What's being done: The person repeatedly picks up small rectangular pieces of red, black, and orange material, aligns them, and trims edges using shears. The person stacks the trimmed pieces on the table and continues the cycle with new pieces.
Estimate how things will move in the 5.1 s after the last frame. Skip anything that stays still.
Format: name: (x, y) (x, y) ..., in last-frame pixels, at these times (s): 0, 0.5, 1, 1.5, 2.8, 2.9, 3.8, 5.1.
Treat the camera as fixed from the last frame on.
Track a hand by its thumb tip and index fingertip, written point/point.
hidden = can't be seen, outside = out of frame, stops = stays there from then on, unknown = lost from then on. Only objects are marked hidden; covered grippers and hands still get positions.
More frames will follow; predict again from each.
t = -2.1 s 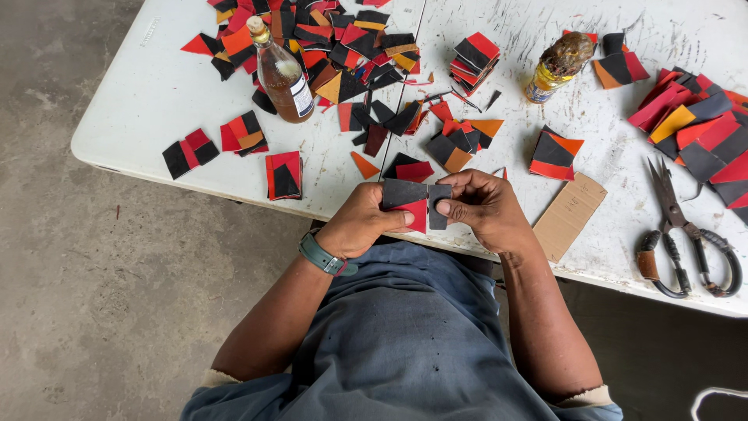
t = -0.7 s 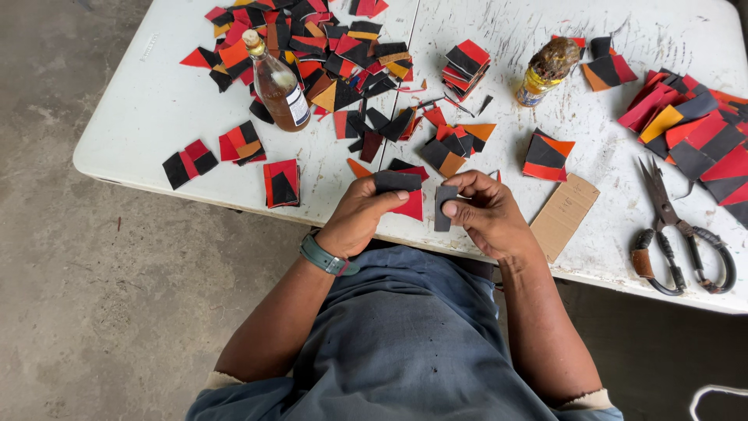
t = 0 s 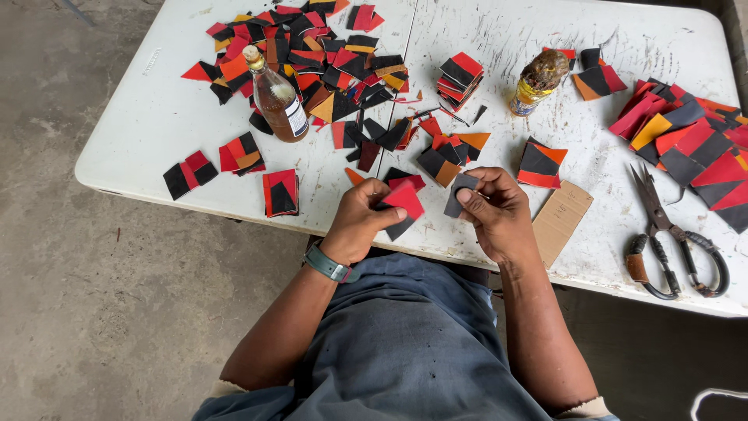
red and black patchwork piece: (401, 208) (408, 209) (409, 212) (410, 209) (422, 209) (421, 208) (428, 188) (454, 195)
small black rectangular piece: (460, 195) (441, 213) (440, 217) (440, 215) (452, 216) (451, 215) (459, 195) (481, 205)
left hand: (405, 211)/(401, 198) (416, 217)/(412, 191) (417, 222)/(412, 190) (423, 218)/(414, 189) (436, 202)/(439, 190) (433, 202)/(436, 190) (436, 209)/(438, 188) (458, 211)/(453, 185)
right hand: (460, 196)/(463, 180) (442, 219)/(444, 196) (440, 221)/(440, 199) (441, 220)/(441, 197) (453, 211)/(457, 199) (452, 211)/(454, 198) (461, 214)/(462, 195) (468, 216)/(477, 218)

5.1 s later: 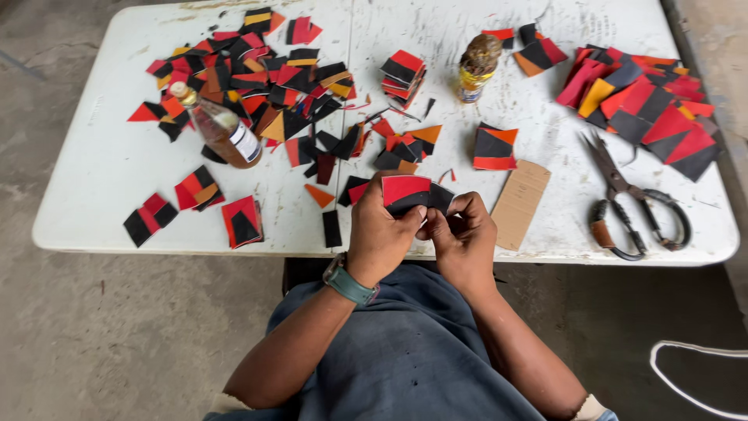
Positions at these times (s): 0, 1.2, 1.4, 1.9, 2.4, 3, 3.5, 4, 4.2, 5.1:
red and black patchwork piece: (413, 194) (427, 203) (422, 197) (434, 212) (437, 242) (448, 170) (457, 179) (503, 201) (514, 206) (494, 151)
small black rectangular piece: (441, 199) (432, 225) (427, 220) (448, 232) hidden hidden hidden hidden hidden hidden
large black shears: (618, 185) (650, 235) (561, 249) (500, 218) (519, 199) (474, 239) (479, 239) (514, 257) (523, 260) (614, 190)
left hand: (420, 209)/(410, 184) (424, 192)/(436, 189) (424, 208)/(430, 191) (424, 215)/(427, 168) (434, 269)/(449, 208) (462, 196)/(467, 159) (471, 204)/(476, 159) (509, 226)/(523, 185) (519, 231)/(534, 191) (494, 155)/(498, 131)
right hand: (430, 212)/(440, 212) (594, 259)/(614, 261) (515, 279)/(533, 281) (452, 243)/(461, 242) (467, 225)/(484, 223) (447, 266)/(456, 270) (453, 261)/(461, 275) (483, 266)/(490, 275) (493, 266)/(492, 278) (602, 224)/(633, 208)

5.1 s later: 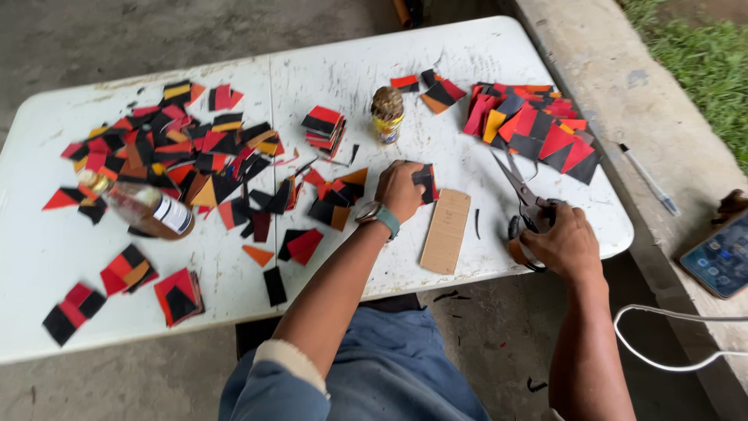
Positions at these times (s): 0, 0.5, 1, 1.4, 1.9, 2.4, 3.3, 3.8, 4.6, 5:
large black shears: (528, 201) (508, 195) stops
black and tan patchwork piece: hidden (328, 213) (328, 213) (339, 212) (348, 229) (338, 238) (346, 224) (366, 214) (356, 220) (354, 221)
small bunch of black and orange scraps: (284, 195) (284, 195) (284, 195) (284, 195) (284, 195) (284, 195) (284, 195) (284, 195) (292, 190) (298, 202)
left hand: (424, 185)/(423, 163) (271, 192)/(252, 170) (235, 273)/(224, 265) (238, 276)/(227, 267) (252, 271)/(245, 260) (261, 256)/(255, 250) (254, 255)/(246, 244) (232, 255)/(222, 245) (292, 185)/(286, 176) (299, 207)/(288, 202)
right hand: (528, 232)/(549, 213) (494, 228)/(507, 225) (349, 226)/(353, 216) (353, 223)/(343, 199) (353, 227)/(353, 218) (349, 237)/(345, 227) (350, 236)/(350, 218) (370, 214)/(371, 204) (362, 223)/(358, 206) (357, 225)/(354, 208)

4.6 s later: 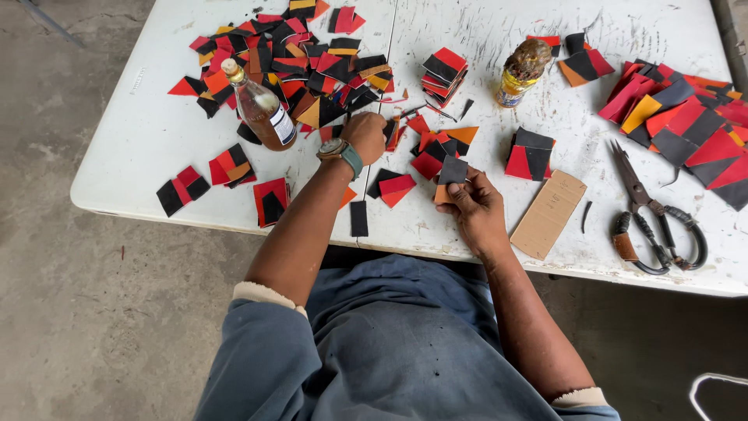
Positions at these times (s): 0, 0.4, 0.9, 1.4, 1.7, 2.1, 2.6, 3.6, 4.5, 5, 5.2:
black and tan patchwork piece: (450, 180) (447, 180) (434, 168) (410, 153) (414, 166) (418, 177) (432, 185) (437, 191) (459, 185) (444, 189) (417, 206)
black tapered scrap: hidden hidden hidden (364, 133) (383, 172) (394, 178) (391, 175) (413, 192) (339, 198) hidden hidden
small bunch of black and orange scraps: (392, 133) (396, 147) (397, 149) hidden hidden hidden hidden (398, 149) stops
left hand: (392, 129)/(389, 118) (394, 152)/(385, 145) (395, 156)/(394, 144) (369, 125)/(367, 122) (386, 169)/(389, 149) (396, 176)/(395, 152) (391, 177)/(386, 161) (417, 195)/(405, 180) (340, 192)/(335, 183) (399, 193)/(396, 181) (393, 189)/(383, 178)
right hand: (453, 185)/(452, 167) (448, 186)/(448, 168) (435, 167)/(435, 159) (414, 146)/(409, 139) (419, 161)/(411, 152) (425, 170)/(416, 165) (431, 196)/(429, 173) (439, 193)/(437, 180) (462, 188)/(460, 175) (449, 191)/(443, 181) (425, 204)/(419, 198)

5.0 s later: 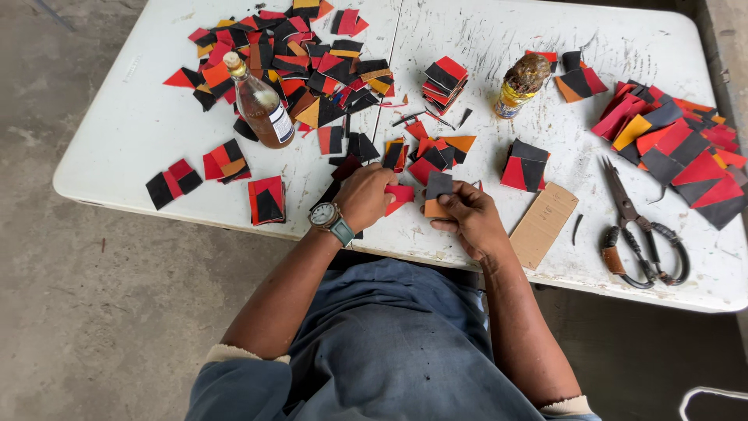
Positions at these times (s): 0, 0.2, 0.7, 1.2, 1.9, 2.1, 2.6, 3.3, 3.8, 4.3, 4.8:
black and tan patchwork piece: (438, 195) (412, 211) (419, 213) (441, 200) (431, 201) (429, 203) (431, 199) (434, 194) (428, 199) (438, 198) (451, 198)
bright red tapered piece: (395, 206) (395, 206) (395, 206) (411, 198) (410, 199) (409, 201) (407, 199) (408, 199) (408, 200) (405, 205) (426, 211)
crimson rectangular piece: (400, 193) (395, 189) (380, 175) stops
left hand: (394, 198)/(391, 185) (388, 193)/(379, 181) (376, 176)/(370, 163) (399, 200)/(397, 196) (407, 203)/(411, 197) (407, 203)/(412, 197) (404, 201)/(407, 195) (404, 196)/(408, 195) (406, 195)/(407, 192) (403, 198)/(403, 196) (425, 204)/(423, 195)
right hand: (443, 198)/(438, 188) (419, 210)/(413, 204) (425, 212)/(417, 205) (447, 199)/(442, 190) (437, 201)/(431, 192) (438, 202)/(431, 195) (438, 202)/(434, 193) (436, 206)/(435, 188) (439, 203)/(433, 187) (440, 202)/(440, 189) (454, 202)/(459, 188)

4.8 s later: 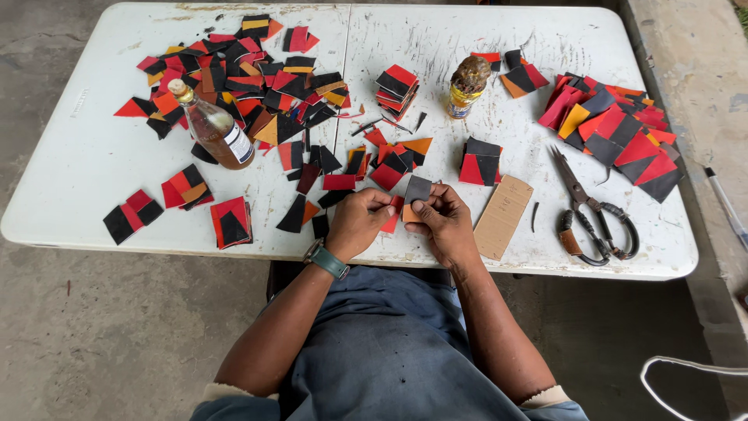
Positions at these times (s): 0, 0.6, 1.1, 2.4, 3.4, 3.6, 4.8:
black and tan patchwork piece: (415, 200) (410, 200) (418, 208) (406, 210) (373, 205) (328, 159) (335, 127)
left hand: (391, 208)/(389, 200) (326, 181)/(319, 176) (154, 200)/(145, 197) (305, 223)/(297, 218) (368, 205)/(359, 194) (329, 162)/(321, 150) (279, 213)/(272, 206)
right hand: (419, 204)/(422, 190) (423, 201)/(421, 193) (422, 204)/(421, 196) (413, 211)/(418, 207) (398, 213)/(398, 204) (421, 214)/(421, 205) (401, 188)/(399, 171)

